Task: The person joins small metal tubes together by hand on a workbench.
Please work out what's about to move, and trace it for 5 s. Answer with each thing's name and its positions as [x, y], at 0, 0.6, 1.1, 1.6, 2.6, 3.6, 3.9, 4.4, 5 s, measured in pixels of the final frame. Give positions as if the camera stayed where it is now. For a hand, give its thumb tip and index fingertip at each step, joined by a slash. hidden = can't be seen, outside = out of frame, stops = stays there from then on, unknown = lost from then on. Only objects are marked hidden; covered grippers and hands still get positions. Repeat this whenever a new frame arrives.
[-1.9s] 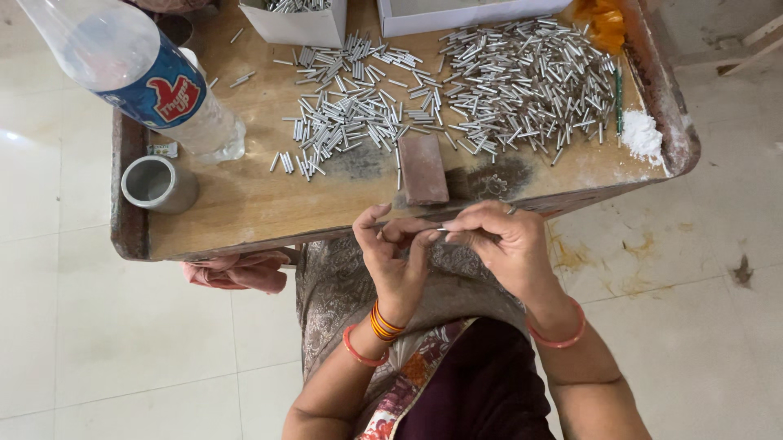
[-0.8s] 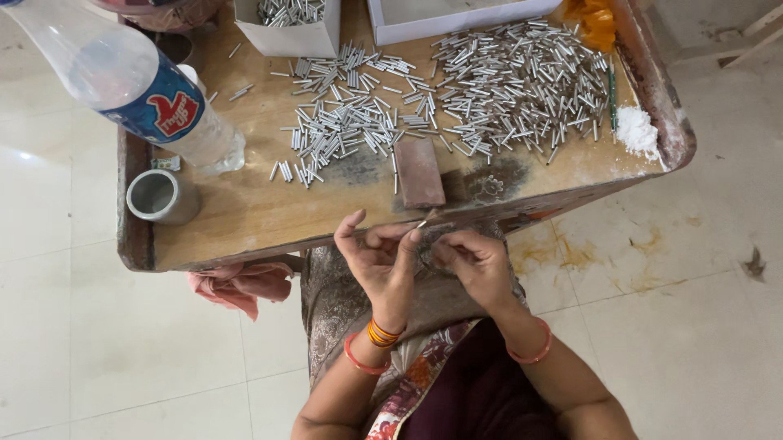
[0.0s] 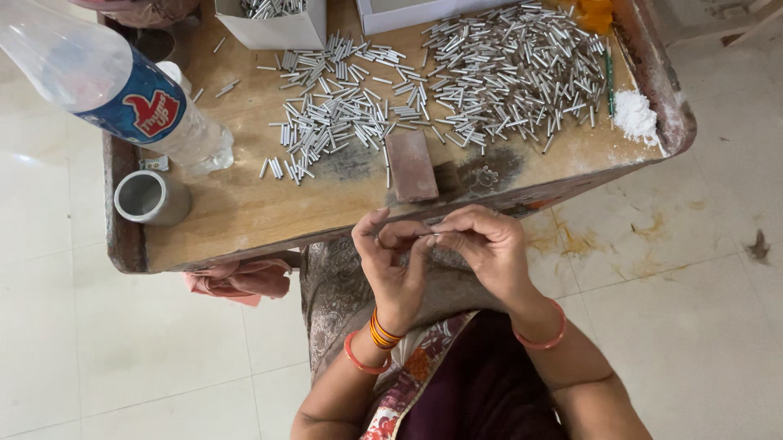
left hand: [429, 239]/[388, 212] [420, 237]/[376, 212] [397, 226]/[373, 212] [444, 204]/[450, 137] [446, 192]/[443, 179] [448, 233]/[435, 200] [455, 226]/[426, 189] [414, 223]/[403, 206] [380, 185]/[382, 178]
right hand: [443, 234]/[444, 223] [441, 236]/[432, 227] [451, 203]/[446, 169] [496, 173]/[477, 149] [458, 196]/[453, 178] [479, 222]/[480, 211] [460, 241]/[467, 226] [463, 212]/[461, 209] [479, 191]/[479, 188]

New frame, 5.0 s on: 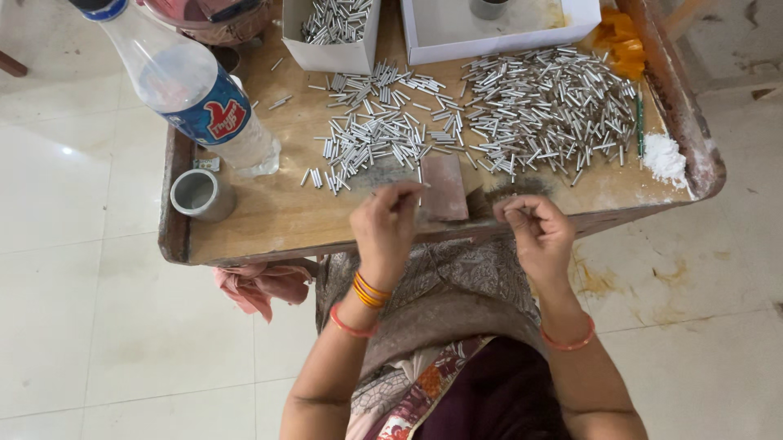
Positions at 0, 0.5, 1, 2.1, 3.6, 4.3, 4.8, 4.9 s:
small silver metal tube: [425, 186] [472, 239] [463, 239] [449, 247] hidden hidden hidden hidden
left hand: [412, 197]/[415, 191] [464, 244]/[429, 210] [452, 239]/[417, 220] [444, 248]/[403, 222] [475, 217]/[487, 157] [476, 208]/[477, 186] [480, 204]/[474, 195] [480, 203]/[475, 195]
right hand: [506, 210]/[506, 207] [488, 236]/[487, 234] [477, 238]/[480, 225] [463, 251]/[462, 241] [526, 191]/[508, 168] [487, 208]/[481, 197] [486, 208]/[491, 194] [499, 208]/[504, 197]

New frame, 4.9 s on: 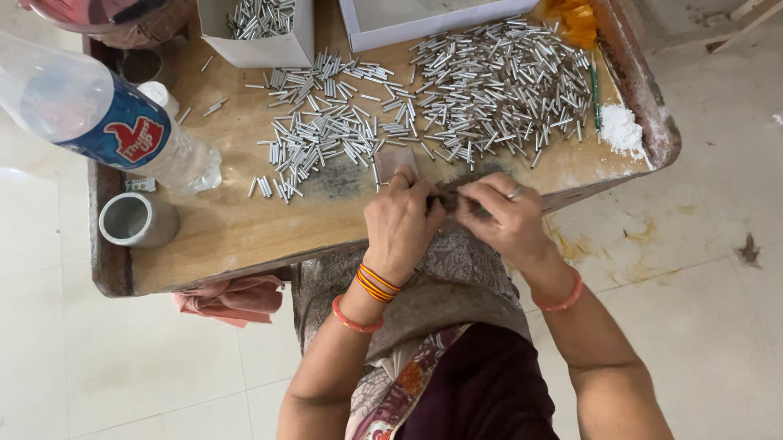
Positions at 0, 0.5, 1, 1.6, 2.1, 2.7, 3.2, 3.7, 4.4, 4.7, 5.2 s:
small silver metal tube: hidden hidden hidden hidden hidden [440, 240] [429, 248] [418, 247] [417, 255] [414, 256] [418, 249]
left hand: [439, 201]/[434, 192] [432, 235]/[418, 213] [438, 240]/[412, 207] [350, 188]/[349, 182] [345, 158]/[346, 153] [431, 247]/[415, 216] [424, 253]/[378, 218] [409, 247]/[367, 234] [406, 256]/[362, 234] [408, 255]/[363, 234] [404, 248]/[375, 232]
right hand: [459, 204]/[461, 194] [471, 217]/[475, 204] [447, 257]/[451, 241] [473, 197]/[471, 196] [477, 192]/[477, 192] [462, 236]/[459, 232] [443, 243]/[443, 240] [431, 258]/[426, 228] [431, 264]/[424, 245] [422, 256]/[413, 238] [437, 225]/[428, 224]

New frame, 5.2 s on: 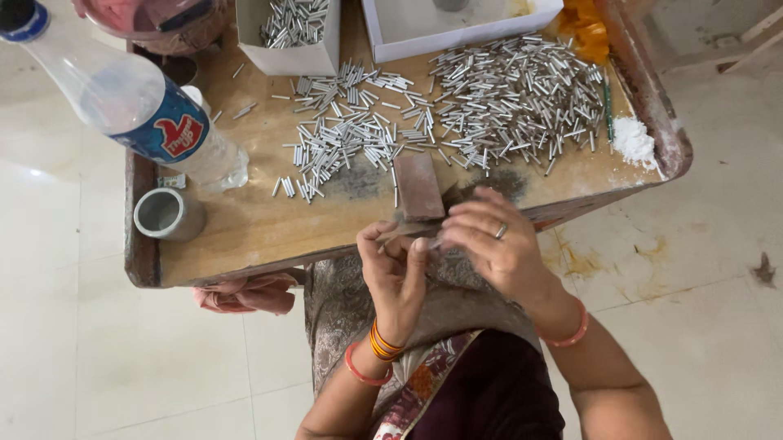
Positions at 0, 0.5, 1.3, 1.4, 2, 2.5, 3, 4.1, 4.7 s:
left hand: [421, 244]/[393, 227] [426, 228]/[415, 214] [449, 202]/[459, 148] [452, 195]/[458, 147] [453, 201]/[448, 187] [457, 198]/[450, 193] [450, 238]/[437, 211] [394, 217]/[390, 204] [388, 191]/[383, 190]
right hand: [454, 223]/[445, 220] [462, 154]/[454, 143] [506, 169]/[482, 147] [502, 171]/[475, 146] [466, 198]/[460, 187] [476, 197]/[481, 186] [491, 218]/[492, 205] [489, 199]/[485, 199] [482, 206]/[482, 201]

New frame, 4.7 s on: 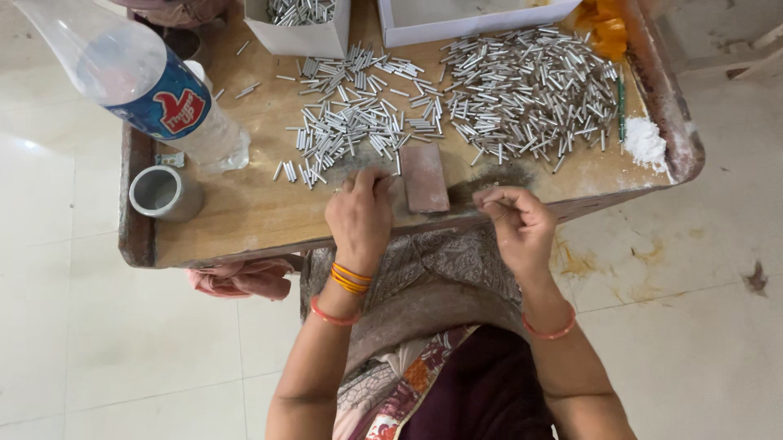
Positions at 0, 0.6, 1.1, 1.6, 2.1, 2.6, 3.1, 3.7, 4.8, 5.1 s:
small silver metal tube: [394, 176] [452, 233] [441, 235] [434, 239] [440, 237] [454, 242] hidden hidden [443, 241] [461, 209]
left hand: [389, 182]/[384, 181] [445, 239]/[405, 204] [429, 235]/[391, 217] [424, 241]/[383, 215] [434, 241]/[440, 228] [450, 245]/[460, 239] [447, 227]/[445, 242] [425, 232]/[431, 237] [436, 244]/[415, 226] [427, 238]/[410, 226]
right hand: [486, 202]/[486, 196] [465, 232]/[465, 227] [457, 244]/[461, 212] [445, 244]/[444, 231] [466, 243]/[468, 198] [468, 235]/[468, 232] [461, 234]/[461, 232] [481, 210]/[485, 212] [447, 256]/[454, 227] [472, 206]/[473, 206]

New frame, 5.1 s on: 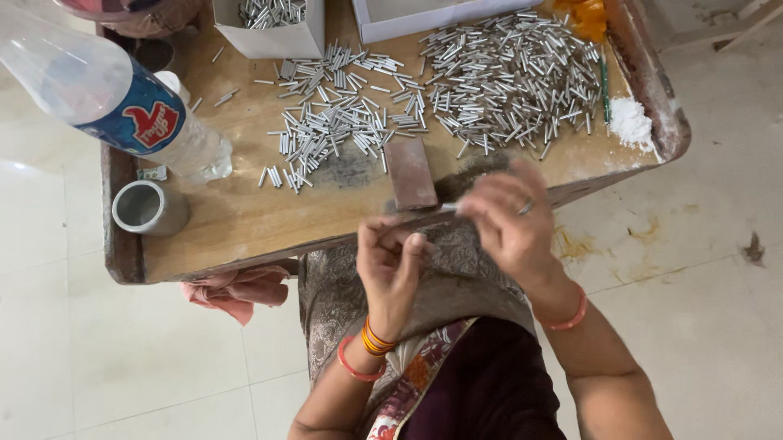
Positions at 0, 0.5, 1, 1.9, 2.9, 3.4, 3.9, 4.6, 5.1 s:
left hand: [417, 237]/[398, 226] [389, 234]/[379, 233] [390, 238]/[378, 236] [443, 204]/[441, 176] [440, 233]/[431, 205] [460, 230]/[429, 196] [428, 230]/[385, 216] [435, 241]/[399, 224] [420, 241]/[403, 212]
right hand: [460, 202]/[460, 203] [444, 206]/[449, 191] [493, 170]/[464, 144] [458, 200]/[456, 185] [487, 207]/[490, 191] [463, 246]/[465, 238] [448, 262]/[450, 233] [444, 265]/[447, 242] [432, 252]/[431, 231]

